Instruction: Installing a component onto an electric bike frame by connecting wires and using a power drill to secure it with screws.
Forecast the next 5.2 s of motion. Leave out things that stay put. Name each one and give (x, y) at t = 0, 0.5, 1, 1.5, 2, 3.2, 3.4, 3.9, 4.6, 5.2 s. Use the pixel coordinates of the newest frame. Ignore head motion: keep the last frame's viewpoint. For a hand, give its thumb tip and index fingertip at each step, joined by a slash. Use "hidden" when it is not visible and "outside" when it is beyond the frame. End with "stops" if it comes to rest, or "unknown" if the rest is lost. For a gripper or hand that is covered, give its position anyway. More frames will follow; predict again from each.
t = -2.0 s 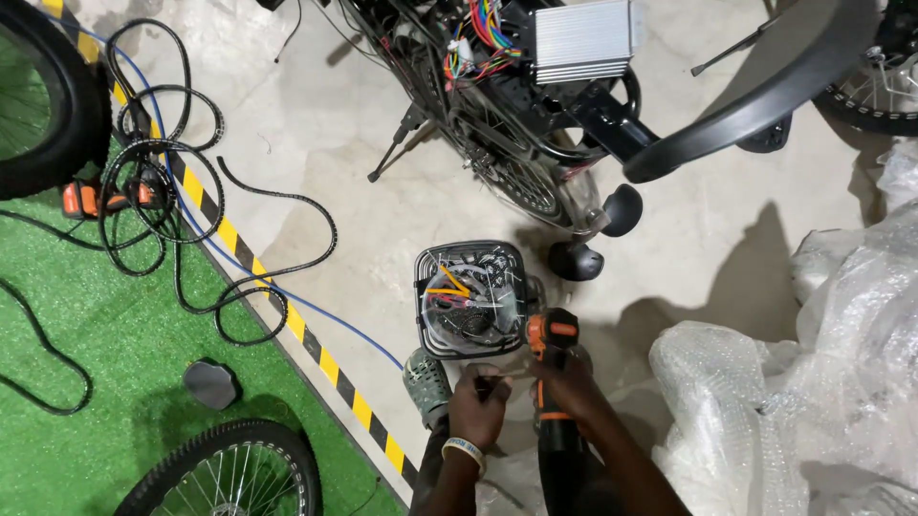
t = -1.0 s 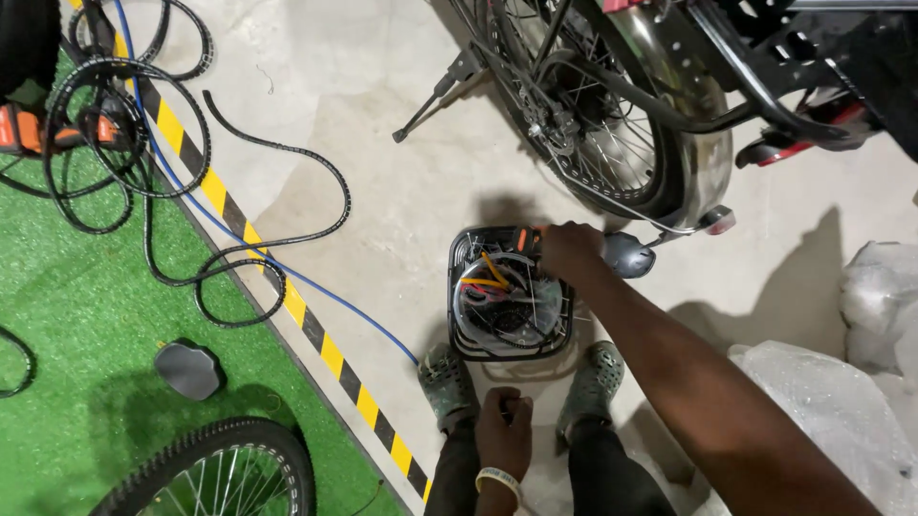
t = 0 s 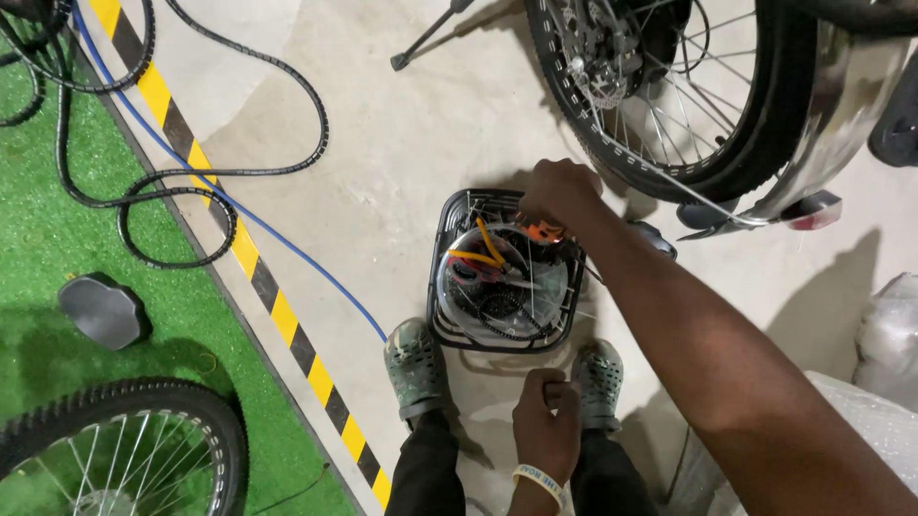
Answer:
black plastic backrest cover: (651, 244) (651, 244) (651, 244) (639, 248) (720, 352) hidden hidden hidden hidden hidden
left hand: (569, 381)/(566, 378) (588, 409)/(595, 404) (596, 378)/(581, 367) (602, 359)/(588, 346) (687, 438)/(726, 352) unknown
right hand: (524, 207)/(546, 191) (523, 214)/(528, 203) (654, 259)/(655, 267) (595, 272)/(595, 269) (714, 390)/(714, 358) unknown

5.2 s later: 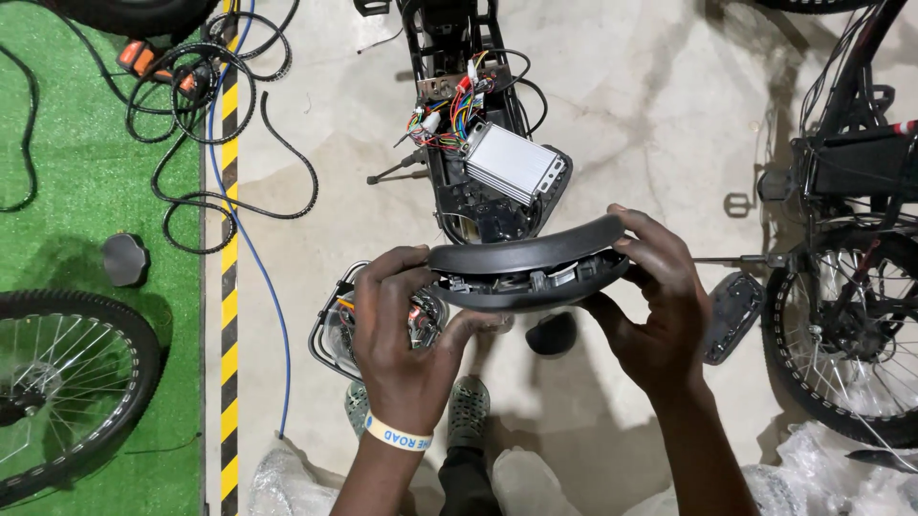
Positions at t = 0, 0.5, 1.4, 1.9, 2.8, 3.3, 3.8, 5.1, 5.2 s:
black plastic backrest cover: (531, 290) (539, 296) (534, 311) (532, 307) (529, 301) (528, 302) (536, 300) (561, 266) (561, 268)
left hand: (488, 301)/(433, 276) (516, 307)/(487, 288) (509, 325)/(514, 300) (505, 328)/(509, 299) (525, 317)/(515, 236) (527, 333)/(520, 253) (545, 335)/(522, 255) (595, 269)/(564, 216) (595, 270)/(561, 219)
right hand: (579, 292)/(623, 243) (587, 302)/(629, 247) (564, 332)/(568, 289) (569, 312)/(560, 282) (528, 321)/(550, 285) (531, 315)/(568, 274) (668, 204)/(617, 213) (684, 207)/(617, 225) (673, 205)/(617, 222)

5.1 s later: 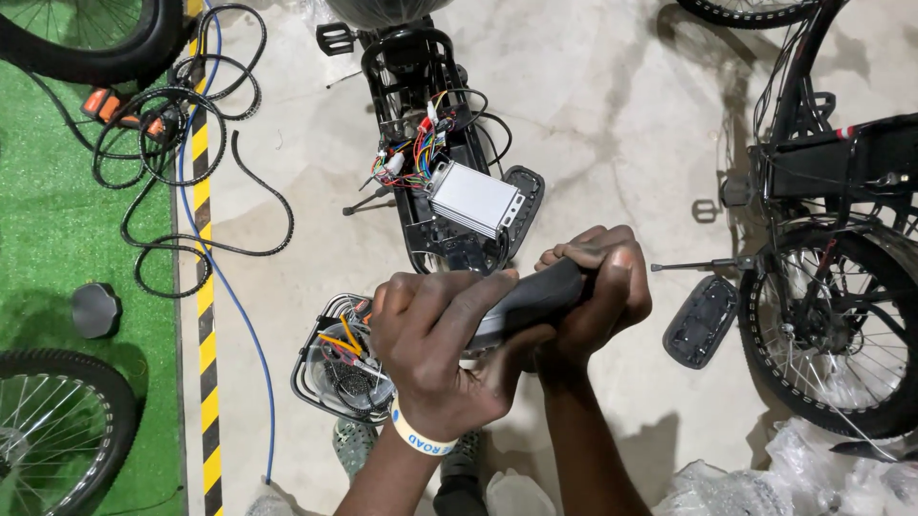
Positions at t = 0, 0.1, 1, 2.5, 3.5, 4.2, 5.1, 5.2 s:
black plastic backrest cover: (516, 318) (516, 320) (509, 320) (510, 320) (502, 310) (548, 308) (578, 305) (577, 303)
left hand: (545, 324)/(514, 273) (546, 324)/(512, 275) (396, 257)/(425, 299) (538, 311)/(528, 276) (361, 282)/(422, 297) (387, 272)/(393, 304) (411, 210)/(395, 278) (416, 208)/(394, 281)
right hand: (626, 256)/(570, 271) (617, 253)/(570, 268) (535, 245)/(522, 284) (661, 228)/(589, 280) (594, 260)/(543, 282) (587, 239)/(565, 254) (537, 225)/(519, 270) (540, 223)/(518, 268)

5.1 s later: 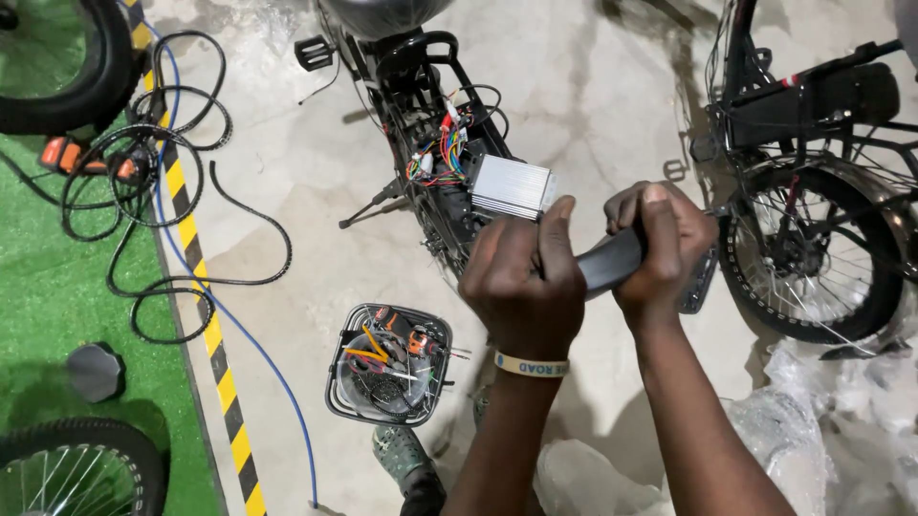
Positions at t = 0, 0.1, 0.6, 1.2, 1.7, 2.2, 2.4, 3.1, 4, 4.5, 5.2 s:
orange and black cordless drill: (404, 331) (404, 331) (404, 331) (404, 331) (404, 331) (404, 331) (404, 331) (404, 331) (427, 377) (613, 423) (807, 362)
black wire basket with tools: (389, 364) (389, 364) (389, 364) (389, 364) (389, 364) (389, 364) (389, 364) (389, 364) (404, 410) (561, 448) (748, 381)
black plastic backrest cover: (605, 269) (608, 267) (611, 267) (635, 246) (594, 277) (561, 275) (565, 278) (535, 256) stops
left hand: (563, 185)/(547, 249) (566, 183)/(545, 252) (641, 282)/(632, 233) (674, 236)/(649, 206) (529, 235)/(559, 267) (491, 253)/(536, 254) (486, 300)/(498, 279) (370, 403)/(362, 405) (353, 394)/(348, 388) unknown
right hand: (642, 186)/(619, 230) (646, 183)/(620, 228) (723, 176)/(653, 206) (717, 155)/(662, 202) (683, 188)/(648, 225) (622, 277)/(574, 279) (564, 302)/(561, 281) (432, 404)/(437, 403) (449, 411)/(446, 416) (614, 469)/(605, 497) (823, 428)/(789, 452)

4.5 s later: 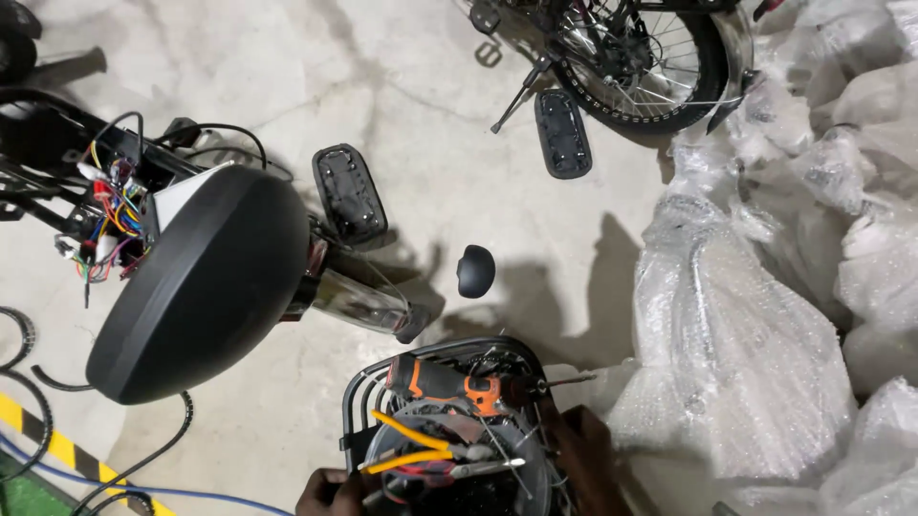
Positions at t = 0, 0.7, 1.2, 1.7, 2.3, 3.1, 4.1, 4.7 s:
orange and black cordless drill: (459, 387) (571, 185) (580, 95) (541, 94) (442, 83) (399, 153) (414, 233) (414, 233)
black wire basket with tools: (452, 437) (547, 246) (561, 174) (526, 179) (460, 138) (426, 176) (443, 233) (443, 233)
small green screwdriver: hidden hidden hidden hidden hidden (444, 377) (444, 377) (438, 338)
right hand: (543, 400)/(551, 434) (679, 224)/(667, 272) (685, 153)/(668, 195) (638, 141)/(629, 180) (503, 91)/(526, 113) (434, 134)/(454, 134) (444, 221)/(436, 208) (447, 275)/(444, 275)

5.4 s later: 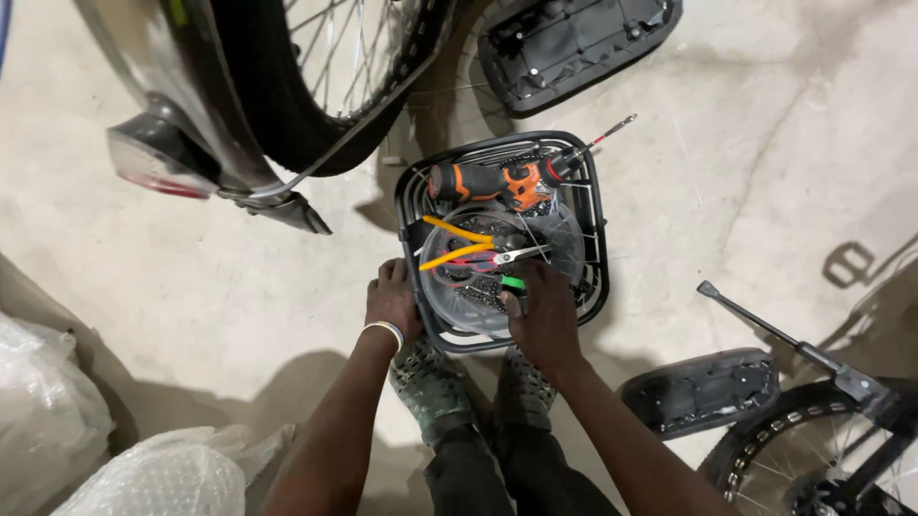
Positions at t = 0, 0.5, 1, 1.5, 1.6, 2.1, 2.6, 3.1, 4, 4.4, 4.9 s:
orange and black cordless drill: (498, 181) (516, 177) (648, 214) (743, 274) stops
black wire basket with tools: (502, 241) (508, 236) (604, 273) (657, 282) stops
black plastic backrest cover: (383, 273) (355, 259) (468, 226) (632, 286) (660, 297) (708, 378) outside outside outside outside outside
small green screwdriver: (514, 284) (538, 286) (623, 320) hidden hidden hidden hidden hidden outside stops
left hand: (416, 307)/(415, 268) (403, 257)/(393, 261) (565, 240)/(541, 238) outside outside unknown
right hand: (508, 290)/(515, 269) (607, 227)/(629, 222) (719, 293)/(711, 303) outside outside unknown

